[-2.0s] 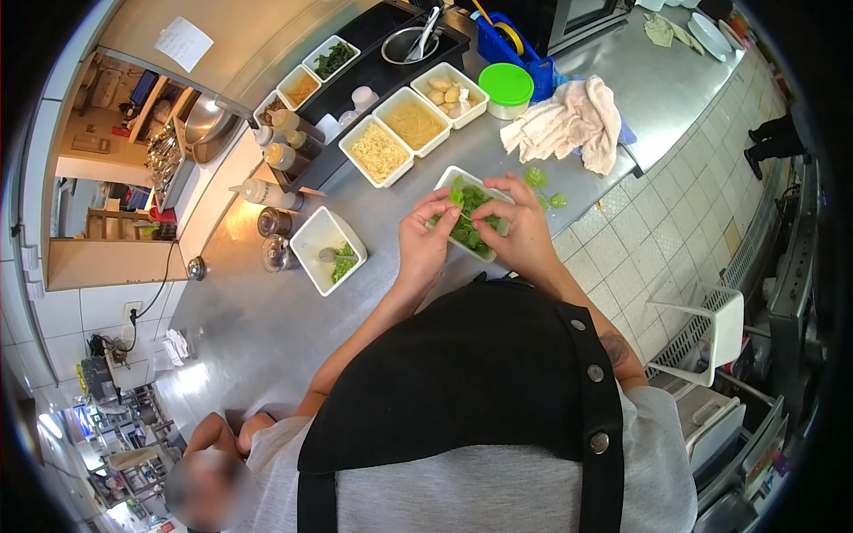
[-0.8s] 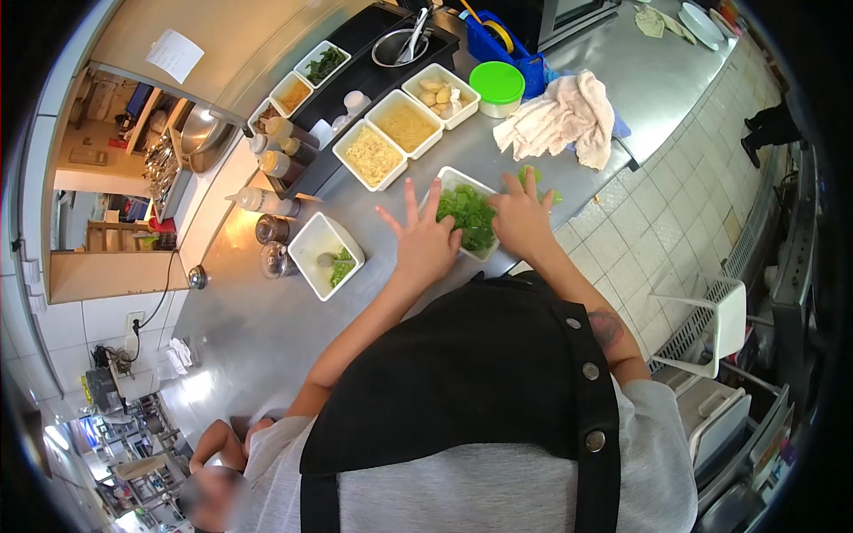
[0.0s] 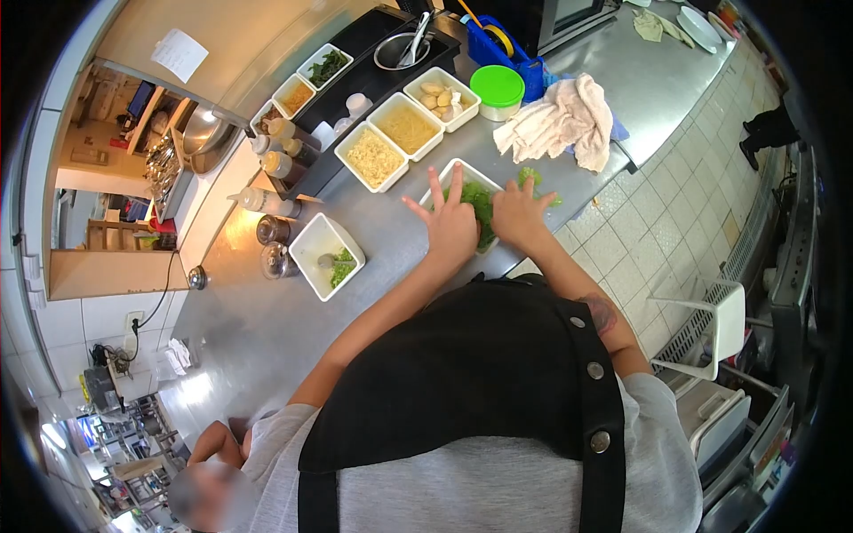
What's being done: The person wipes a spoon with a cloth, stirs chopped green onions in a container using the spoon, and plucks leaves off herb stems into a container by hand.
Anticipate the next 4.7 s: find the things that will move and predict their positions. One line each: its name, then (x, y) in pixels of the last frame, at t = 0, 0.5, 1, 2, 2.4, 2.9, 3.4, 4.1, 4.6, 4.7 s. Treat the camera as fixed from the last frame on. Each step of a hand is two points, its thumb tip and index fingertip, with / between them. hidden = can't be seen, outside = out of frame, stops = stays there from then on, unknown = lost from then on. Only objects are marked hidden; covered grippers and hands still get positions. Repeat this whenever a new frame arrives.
left hand: (471, 220)/(466, 226) (456, 203)/(457, 197) (460, 201)/(467, 191) (450, 193)/(453, 195) (451, 203)/(454, 195) (455, 210)/(459, 200) (455, 217)/(463, 207) (468, 218)/(469, 212) (448, 218)/(451, 215) (445, 222)/(449, 220)
right hand: (501, 214)/(501, 206) (501, 204)/(501, 194) (490, 207)/(496, 176) (490, 216)/(492, 209) (488, 227)/(487, 218) (494, 209)/(492, 201) (497, 199)/(492, 193) (491, 215)/(495, 211) (537, 183)/(540, 180) (540, 187)/(544, 185)

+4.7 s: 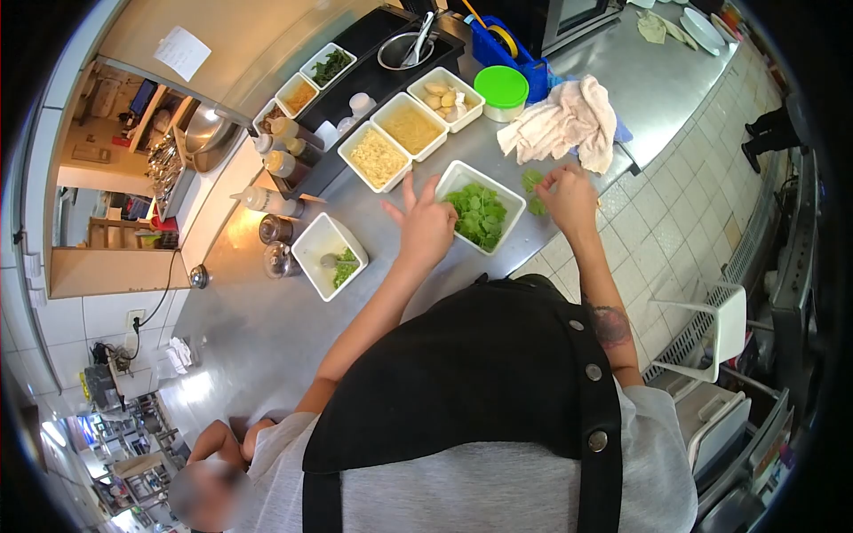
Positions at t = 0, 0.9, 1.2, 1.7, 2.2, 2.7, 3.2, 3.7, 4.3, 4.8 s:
thin cilantro sprig: hidden (489, 199) (497, 196) (476, 197) (480, 200) (469, 197) (480, 200) (480, 209) (485, 218) (481, 216)
left hand: (449, 223)/(453, 221) (481, 201)/(477, 198) (489, 192)/(484, 192) (469, 180)/(469, 189) (470, 187)/(469, 201) (450, 178)/(456, 185) (468, 189)/(473, 195) (472, 218)/(470, 216) (478, 226)/(479, 227) (470, 215)/(476, 217)
right hand: (544, 189)/(548, 187) (510, 205)/(508, 191) (514, 206)/(513, 196) (485, 213)/(487, 205) (493, 208)/(492, 207) (484, 213)/(484, 201) (490, 204)/(490, 199) (492, 211)/(494, 204) (495, 217)/(499, 210) (542, 191)/(538, 179)

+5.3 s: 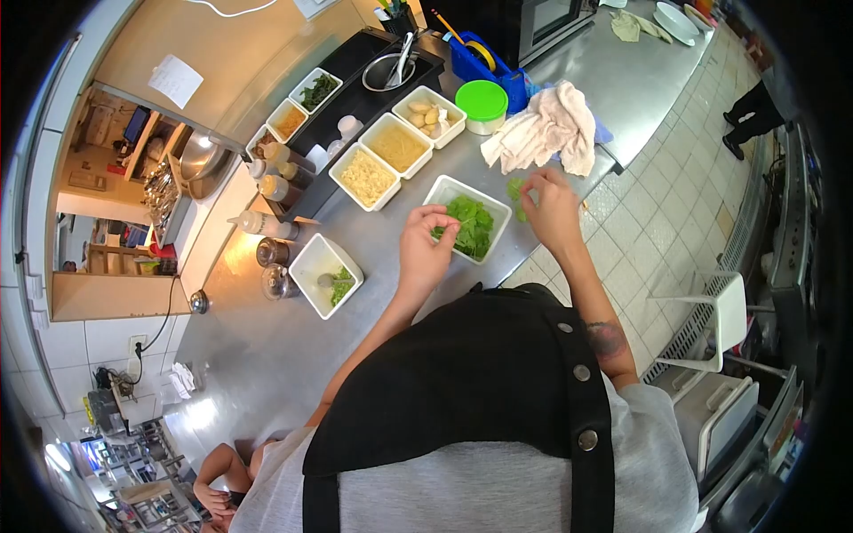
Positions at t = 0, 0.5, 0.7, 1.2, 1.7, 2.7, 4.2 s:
left hand: (453, 226)/(453, 225) (462, 233)/(460, 230) (465, 235)/(463, 231) (453, 234)/(451, 233) (465, 228)/(463, 232) (465, 238)/(457, 234) (451, 219)/(462, 209)
right hand: (527, 196)/(526, 190) (479, 233)/(481, 231) (475, 234)/(478, 231) (474, 233)/(471, 218) (478, 233)/(482, 225) (504, 221)/(496, 207) (495, 226)/(485, 212)

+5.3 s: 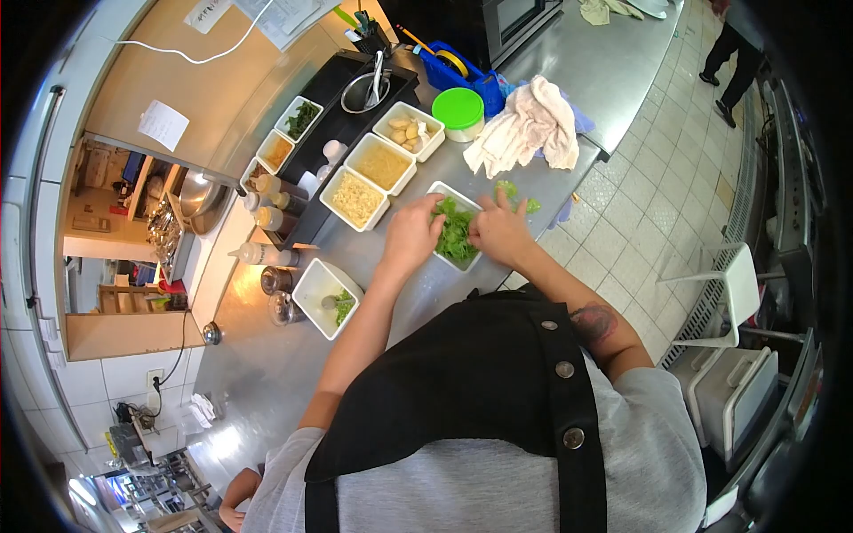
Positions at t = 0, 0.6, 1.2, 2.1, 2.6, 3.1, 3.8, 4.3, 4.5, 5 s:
left hand: (435, 219)/(440, 197) (435, 200)/(438, 186) (451, 230)/(458, 218) (433, 219)/(430, 212) (419, 206)/(417, 197) (419, 205)/(417, 198) (423, 210)/(418, 202) (418, 219)/(412, 213) (417, 221)/(411, 215) (431, 221)/(424, 216)
right hand: (476, 241)/(477, 235) (458, 211)/(460, 204) (447, 188)/(445, 189) (507, 154)/(502, 157) (511, 199)/(513, 197) (469, 206)/(464, 198) (465, 217)/(464, 212) (466, 222)/(463, 209) (458, 222)/(455, 207) (457, 223)/(461, 219)

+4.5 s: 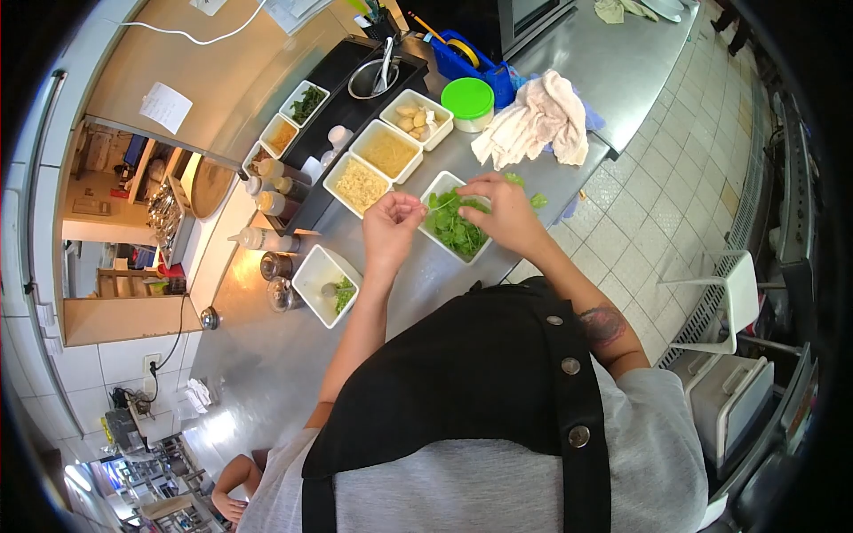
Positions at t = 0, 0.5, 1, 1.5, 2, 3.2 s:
left hand: (422, 210)/(417, 203) (437, 211)/(431, 205) (420, 209)/(414, 205) (441, 215)/(437, 208) (445, 212)/(437, 210) (453, 236)/(462, 233)
right hand: (465, 213)/(462, 197) (464, 214)/(468, 210) (517, 189)/(519, 184) (465, 217)/(461, 209) (456, 218)/(460, 216) (514, 196)/(522, 190)

